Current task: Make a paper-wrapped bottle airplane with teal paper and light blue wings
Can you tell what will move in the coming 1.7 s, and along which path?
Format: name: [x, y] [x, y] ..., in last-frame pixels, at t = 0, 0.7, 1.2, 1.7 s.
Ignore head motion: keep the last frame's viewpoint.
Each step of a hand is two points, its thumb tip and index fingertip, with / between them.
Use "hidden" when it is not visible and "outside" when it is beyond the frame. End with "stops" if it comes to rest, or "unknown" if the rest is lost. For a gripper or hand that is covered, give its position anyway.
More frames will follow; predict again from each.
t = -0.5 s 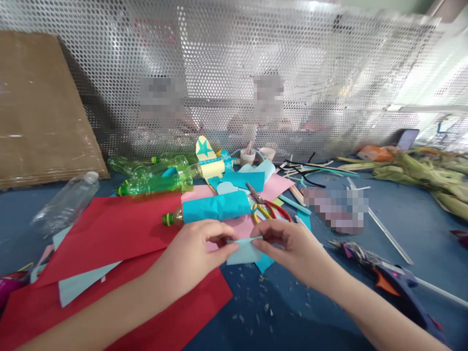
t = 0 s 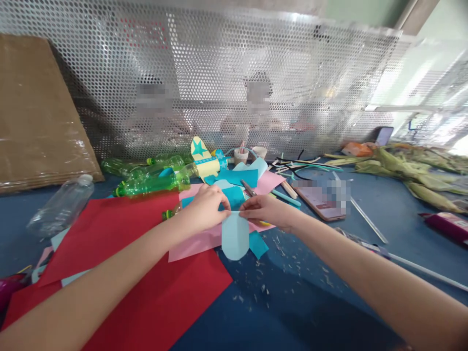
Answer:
light blue paper wing: [235, 235] [235, 217] [233, 213] [246, 222]
left hand: [228, 210]/[226, 215] [224, 204]/[221, 188] [224, 197]/[223, 185] [246, 211]/[243, 214]
right hand: [240, 213]/[240, 217] [238, 200]/[235, 200] [238, 195]/[234, 197] [259, 211]/[256, 212]

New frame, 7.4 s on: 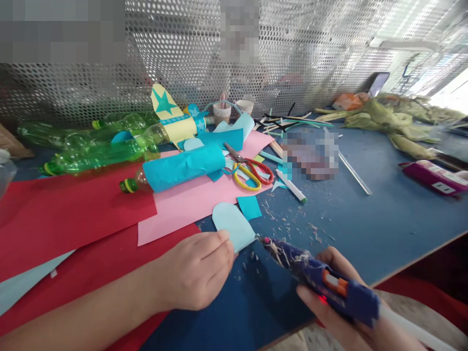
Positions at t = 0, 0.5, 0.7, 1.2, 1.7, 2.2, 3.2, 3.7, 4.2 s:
light blue paper wing: [234, 226] [235, 220] [236, 219] [224, 203] [217, 200] [211, 189] [211, 177] [211, 174] [210, 172]
teal paper-wrapped bottle: [179, 169] [179, 169] [179, 169] [179, 169] [179, 169] [179, 169] [178, 160] stops
dark blue hot glue gun: hidden [379, 209] [367, 204] [383, 243] [383, 243] hidden hidden hidden hidden
left hand: [232, 255]/[233, 257] [230, 236]/[233, 246] [230, 237]/[231, 245] [213, 208]/[208, 217] [204, 197]/[200, 208] [201, 170]/[197, 179] [197, 162]/[193, 165] stops

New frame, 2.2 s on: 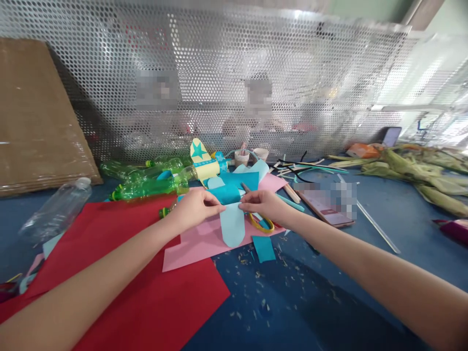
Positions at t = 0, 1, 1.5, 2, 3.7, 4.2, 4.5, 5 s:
light blue paper wing: [232, 224] [231, 212] [232, 209] stops
left hand: [225, 207]/[221, 214] [221, 199]/[218, 201] [222, 198]/[218, 200] [221, 196]/[218, 198] [218, 192]/[213, 185] [219, 194]/[215, 188] stops
right hand: [237, 207]/[241, 207] [233, 194]/[232, 191] [231, 192]/[231, 189] [230, 191]/[231, 188] [229, 186]/[227, 183] stops

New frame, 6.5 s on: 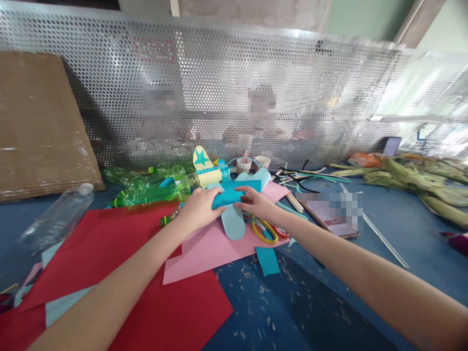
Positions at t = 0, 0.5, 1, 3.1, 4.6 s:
light blue paper wing: [233, 222] [233, 221] [233, 220] [235, 220] [252, 230]
teal paper-wrapped bottle: [211, 204] [210, 204] [210, 204] [212, 203] [231, 210]
dark blue hot glue gun: hidden hidden hidden [429, 285] [301, 254]
left hand: [224, 208]/[223, 194] [223, 207]/[221, 195] [224, 206]/[220, 195] [224, 209]/[213, 194] [246, 220]/[234, 197]
right hand: [234, 201]/[233, 193] [230, 198]/[230, 193] [231, 196]/[230, 193] [378, 284]/[362, 284] [288, 264]/[285, 244]

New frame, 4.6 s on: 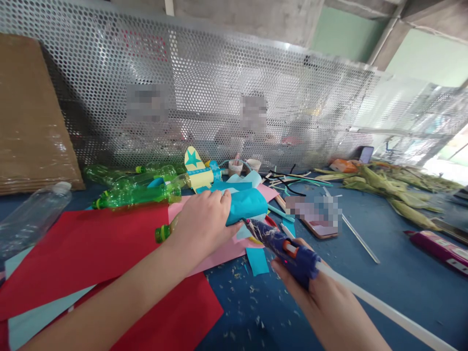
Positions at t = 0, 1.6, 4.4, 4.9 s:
light blue paper wing: [244, 232] [242, 231] [238, 216] [253, 236]
teal paper-wrapped bottle: [223, 212] [223, 211] [208, 208] [220, 220]
dark blue hot glue gun: [290, 253] [289, 254] [370, 269] [376, 272]
left hand: [238, 222]/[226, 199] [238, 223]/[226, 198] [227, 208]/[213, 191] [239, 225]/[231, 200]
right hand: [277, 264]/[274, 245] [281, 265]/[278, 246] [369, 252]/[412, 297] [264, 221]/[268, 212]

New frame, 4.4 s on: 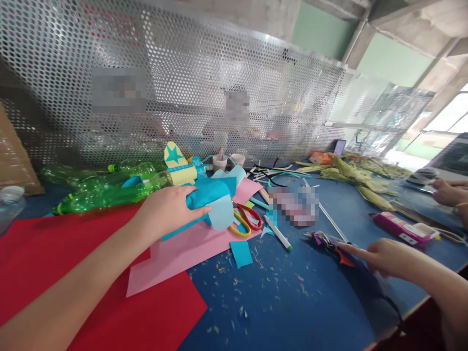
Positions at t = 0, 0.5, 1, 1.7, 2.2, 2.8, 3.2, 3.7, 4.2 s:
light blue paper wing: [221, 213] [234, 232] [234, 228] [234, 234] [234, 237] [225, 236] [223, 239] [222, 230] [230, 234]
teal paper-wrapped bottle: [189, 207] [200, 218] [202, 216] [201, 219] [199, 226] [192, 224] [189, 225] [190, 213] [198, 213]
left hand: [209, 205]/[194, 189] [220, 221]/[213, 197] [222, 220]/[215, 198] [223, 216]/[216, 200] [220, 217]/[211, 205] [214, 225]/[210, 201] [210, 228]/[207, 201] [210, 224]/[205, 192] [217, 225]/[212, 193]
right hand: [340, 235]/[373, 271] [244, 216]/[248, 206] [236, 213]/[241, 196] [233, 213]/[240, 198] [231, 216]/[237, 199] [231, 215]/[234, 201] [231, 216]/[230, 202] [230, 218]/[231, 190] [227, 224]/[231, 186]

